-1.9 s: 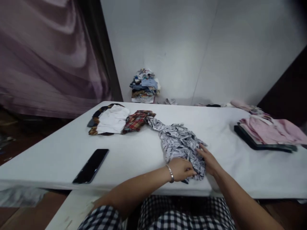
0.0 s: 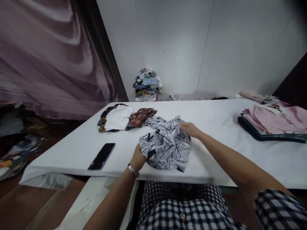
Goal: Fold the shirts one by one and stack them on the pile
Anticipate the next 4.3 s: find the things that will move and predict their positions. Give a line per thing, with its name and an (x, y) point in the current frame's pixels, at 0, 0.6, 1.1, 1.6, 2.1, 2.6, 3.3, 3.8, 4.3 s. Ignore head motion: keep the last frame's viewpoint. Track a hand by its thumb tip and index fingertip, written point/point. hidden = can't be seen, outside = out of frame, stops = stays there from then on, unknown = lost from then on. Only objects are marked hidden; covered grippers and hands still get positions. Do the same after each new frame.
black and white newspaper-print shirt: (166, 143) (194, 80) (193, 110) (187, 130) (184, 126) (177, 129) (178, 130) (189, 129) (187, 129)
left hand: (156, 146)/(158, 140) (126, 38)/(124, 45) (159, 67)/(161, 63) (177, 102)/(175, 98) (182, 141)/(184, 138) (148, 125)/(150, 125) (166, 140)/(167, 142) (192, 150)/(191, 142) (165, 145)/(167, 147)

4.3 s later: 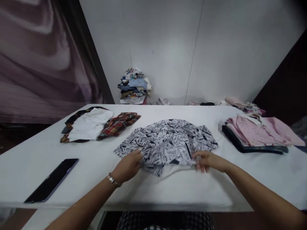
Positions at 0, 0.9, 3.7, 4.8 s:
black and white newspaper-print shirt: (169, 142) (163, 148) (171, 143) (166, 151)
left hand: (141, 164)/(143, 166) (137, 114)/(137, 113) (121, 129)/(121, 130) (124, 187)/(125, 185)
right hand: (197, 159)/(192, 156) (173, 111)/(173, 110) (170, 171)/(164, 164) (173, 184)/(161, 177)

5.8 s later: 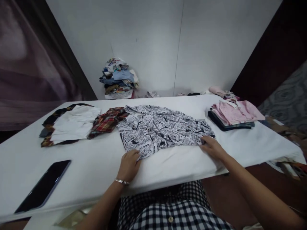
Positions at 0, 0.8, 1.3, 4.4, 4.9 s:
black and white newspaper-print shirt: (161, 129) (162, 135) (165, 137) (160, 137) (161, 132)
left hand: (140, 159)/(142, 156) (105, 156)/(107, 152) (113, 166)/(119, 165) (102, 174)/(105, 169) unknown
right hand: (201, 145)/(199, 139) (205, 152)/(202, 146) unknown

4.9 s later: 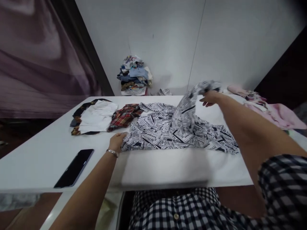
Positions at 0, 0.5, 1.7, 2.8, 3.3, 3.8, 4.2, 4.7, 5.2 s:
black and white newspaper-print shirt: (173, 130) (168, 128) (170, 130) (177, 133) (177, 133) (176, 135) (175, 135) (171, 137) (170, 137)
right hand: (205, 88)/(202, 97) (227, 139)/(225, 139) (213, 138)/(211, 139) (218, 139)/(220, 141) (218, 141)/(220, 141) (206, 139)/(206, 135) (153, 159)/(148, 153) (152, 155)/(149, 148) (158, 148)/(156, 148)

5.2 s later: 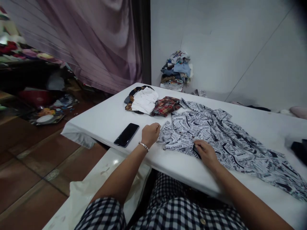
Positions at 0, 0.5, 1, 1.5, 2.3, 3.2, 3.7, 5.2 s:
black and white newspaper-print shirt: (216, 139) (218, 140) (214, 140) (219, 139) (212, 137) (224, 141) (206, 133) (216, 138)
left hand: (159, 127)/(158, 128) (162, 131)/(163, 133) (157, 138)/(156, 142) (173, 155)/(174, 153) (170, 145)/(170, 142) (171, 138)/(168, 140) unknown
right hand: (196, 145)/(193, 145) (200, 150)/(196, 148) (201, 155)/(197, 153) (199, 157)/(194, 154) (237, 139)/(240, 141) outside (278, 151)/(273, 151) (268, 174)/(264, 162)

